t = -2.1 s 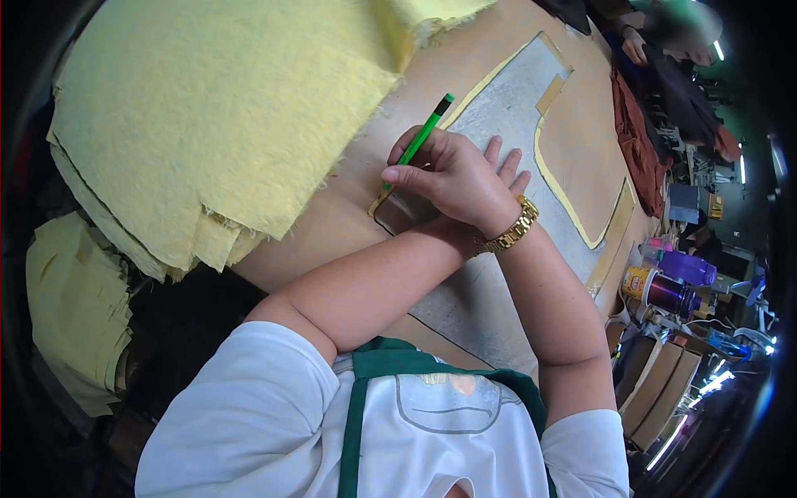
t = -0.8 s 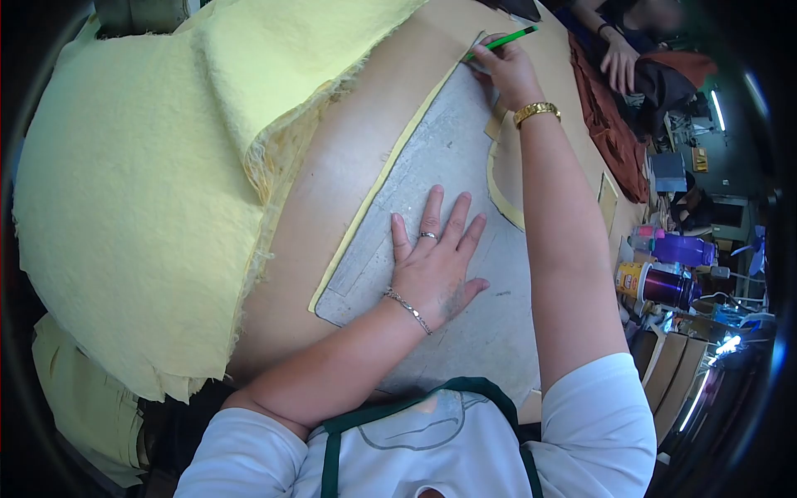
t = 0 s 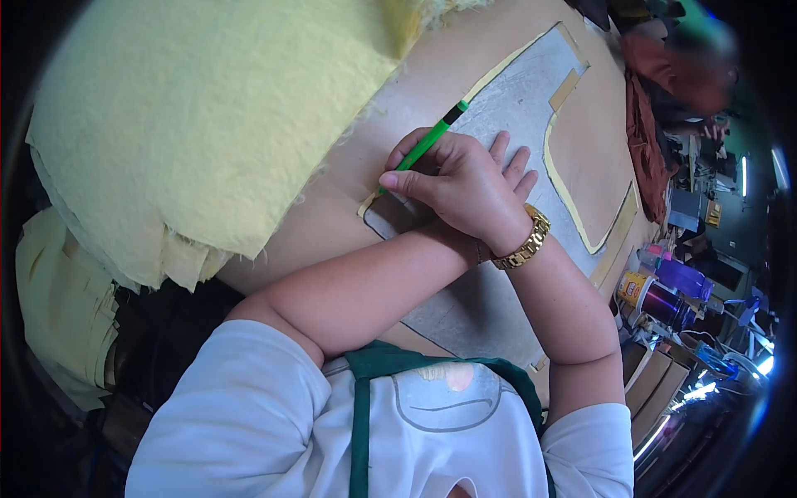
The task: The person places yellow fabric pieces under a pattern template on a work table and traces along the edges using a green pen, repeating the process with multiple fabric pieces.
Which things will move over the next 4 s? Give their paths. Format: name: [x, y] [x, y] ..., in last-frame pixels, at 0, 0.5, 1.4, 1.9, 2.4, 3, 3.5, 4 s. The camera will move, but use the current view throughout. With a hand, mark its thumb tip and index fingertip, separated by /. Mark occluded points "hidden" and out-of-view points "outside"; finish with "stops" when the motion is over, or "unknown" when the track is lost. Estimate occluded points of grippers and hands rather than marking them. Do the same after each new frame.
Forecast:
green pen: [423, 146] [415, 150] [636, 94] [533, 434] [556, 384] [555, 384] [555, 380] [568, 397]
left hand: [514, 222]/[532, 168] [521, 220]/[531, 166] [521, 230]/[534, 173] [519, 235]/[536, 175] [520, 365]/[551, 345] [512, 384]/[538, 360] stops
right hand: [384, 186]/[393, 177] [383, 185]/[392, 173] [608, 75]/[606, 78] [536, 423]/[534, 422] [554, 376]/[551, 374] [550, 371]/[549, 371] [550, 373]/[549, 372] [563, 390]/[562, 389]

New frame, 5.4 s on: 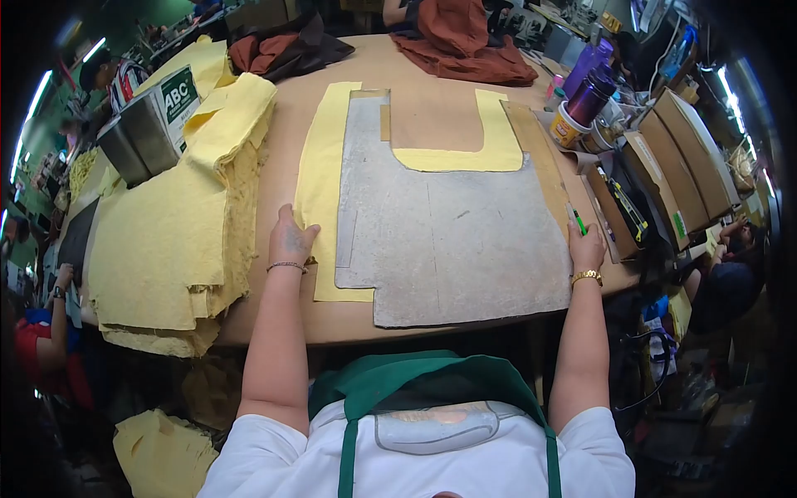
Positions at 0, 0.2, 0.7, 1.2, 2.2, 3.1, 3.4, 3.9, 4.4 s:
yellow fabric piece: [321, 193] [323, 198] [327, 198] [308, 221] [306, 221] [311, 219] stops
left hand: [315, 227]/[295, 211] [315, 232]/[299, 220] [318, 228]/[304, 226] [290, 245]/[262, 239] [294, 247]/[263, 239] [297, 242]/[270, 226] [292, 215]/[287, 210] [289, 212]/[300, 219] [291, 230]/[281, 224]

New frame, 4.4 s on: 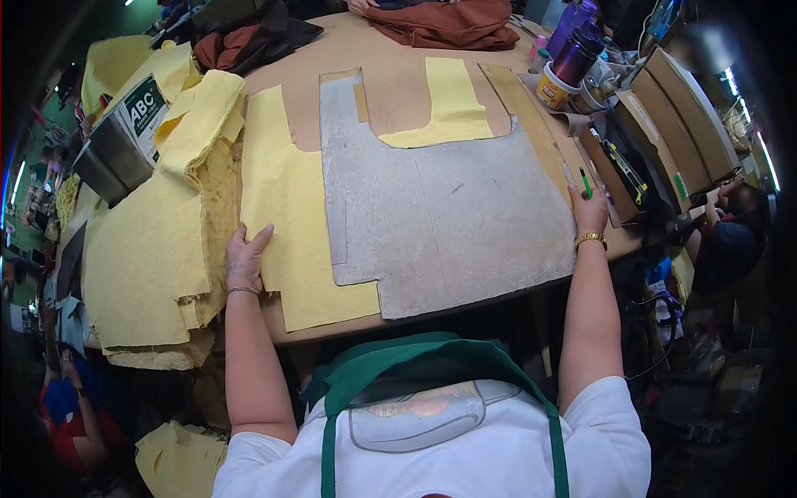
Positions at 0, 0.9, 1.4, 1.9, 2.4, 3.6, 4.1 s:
gray pattern template: [453, 212] [447, 208] [445, 191] [452, 210] stops
yellow fabric piece: [294, 212] [117, 298] [158, 485] [152, 463] stops
yellow fabric piece: [147, 255] [147, 255] [147, 255] [147, 255] [140, 264] stops
left hand: [271, 225]/[262, 220] [34, 304]/[33, 276] unknown

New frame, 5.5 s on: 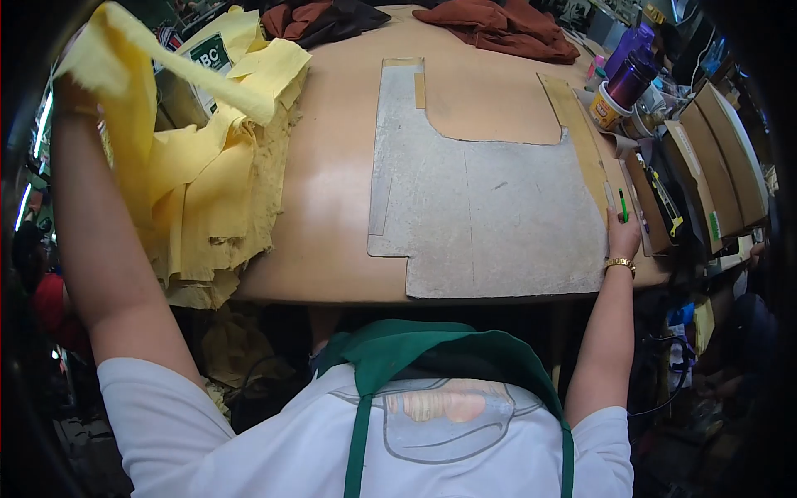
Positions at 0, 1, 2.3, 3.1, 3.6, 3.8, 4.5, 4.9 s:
green pen: [623, 207] [623, 206] [586, 207] [563, 192] [537, 203] [510, 224] [562, 184] [563, 179]
yellow fabric piece: [131, 106] [124, 128] [424, 244] [417, 243] [425, 241] [424, 241] [441, 244] [440, 238]
left hand: [131, 59]/[139, 58] [73, 68]/[78, 65] [327, 166]/[315, 143] [323, 85]/[311, 79] [412, 174]/[405, 145] [409, 169]/[403, 140] unknown
right hand: [610, 207]/[620, 219] [609, 213]/[620, 225] [583, 210]/[593, 214] [568, 204]/[574, 204] [548, 213]/[552, 211] [533, 225]/[533, 218] [577, 194]/[574, 177] [578, 186]/[573, 170]

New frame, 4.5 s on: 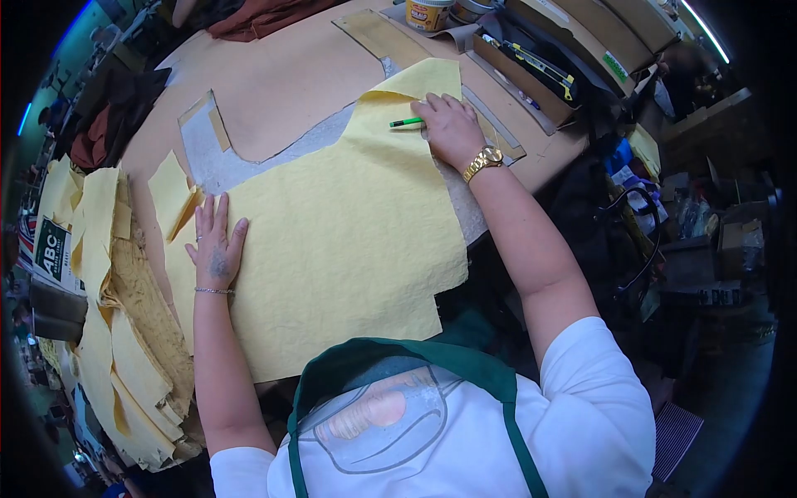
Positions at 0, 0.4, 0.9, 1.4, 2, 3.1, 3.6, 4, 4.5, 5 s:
green pen: [408, 122] [408, 116] [367, 137] [368, 92] [361, 67] [531, 47] [673, 113] [714, 201] [753, 293] hidden
gray pattern template: [305, 143] [305, 143] [305, 143] [305, 143] [305, 143] [431, 127] [466, 23] [547, 50] [610, 114] [630, 137]
yellow fabric piece: [336, 249] [332, 243] [334, 257] [332, 250] [328, 231] hidden [310, 241] [322, 230] [334, 205] [301, 174]
right hand: [432, 121]/[418, 105] [428, 112]/[413, 98] [395, 127]/[387, 120] [387, 93]/[377, 83] [378, 70]/[364, 61] [506, 71]/[503, 52] [633, 83]/[645, 73] [684, 162]/[699, 150] [734, 258]/[749, 241] unknown

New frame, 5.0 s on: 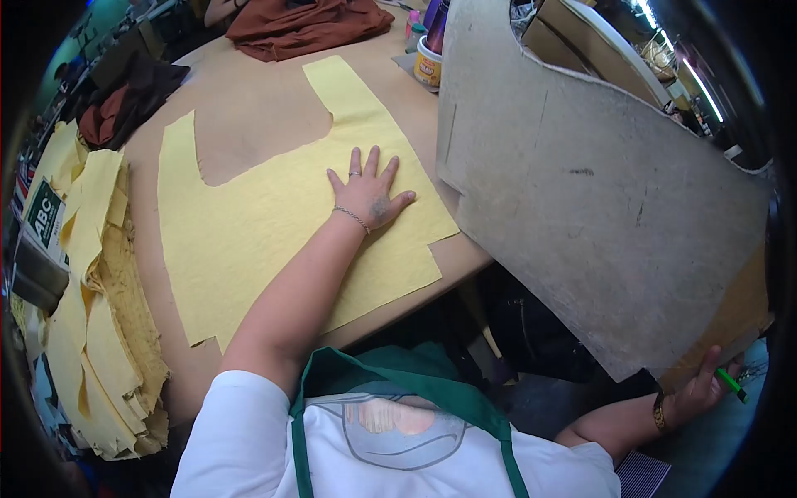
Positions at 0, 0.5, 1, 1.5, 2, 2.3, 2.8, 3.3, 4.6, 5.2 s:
green pen: [730, 382] [728, 403] [497, 193] [417, 181] [413, 177] [412, 180] [410, 180] [408, 180] [418, 182] [420, 183]
gray pattern template: [598, 205] [572, 234] [319, 256] [301, 248] [299, 246] [298, 247] [292, 247] [296, 250] [277, 255] [275, 258]
yellow fabric piece: [292, 205] [267, 164] stops
right hand: [721, 352]/[736, 336] [718, 388]/[730, 366] [476, 205]/[483, 182] [412, 188]/[427, 184] [406, 185]/[424, 171] [406, 189]/[424, 168] [405, 190]/[423, 166] [404, 191]/[423, 161] [411, 196]/[422, 159] [413, 196]/[423, 159]

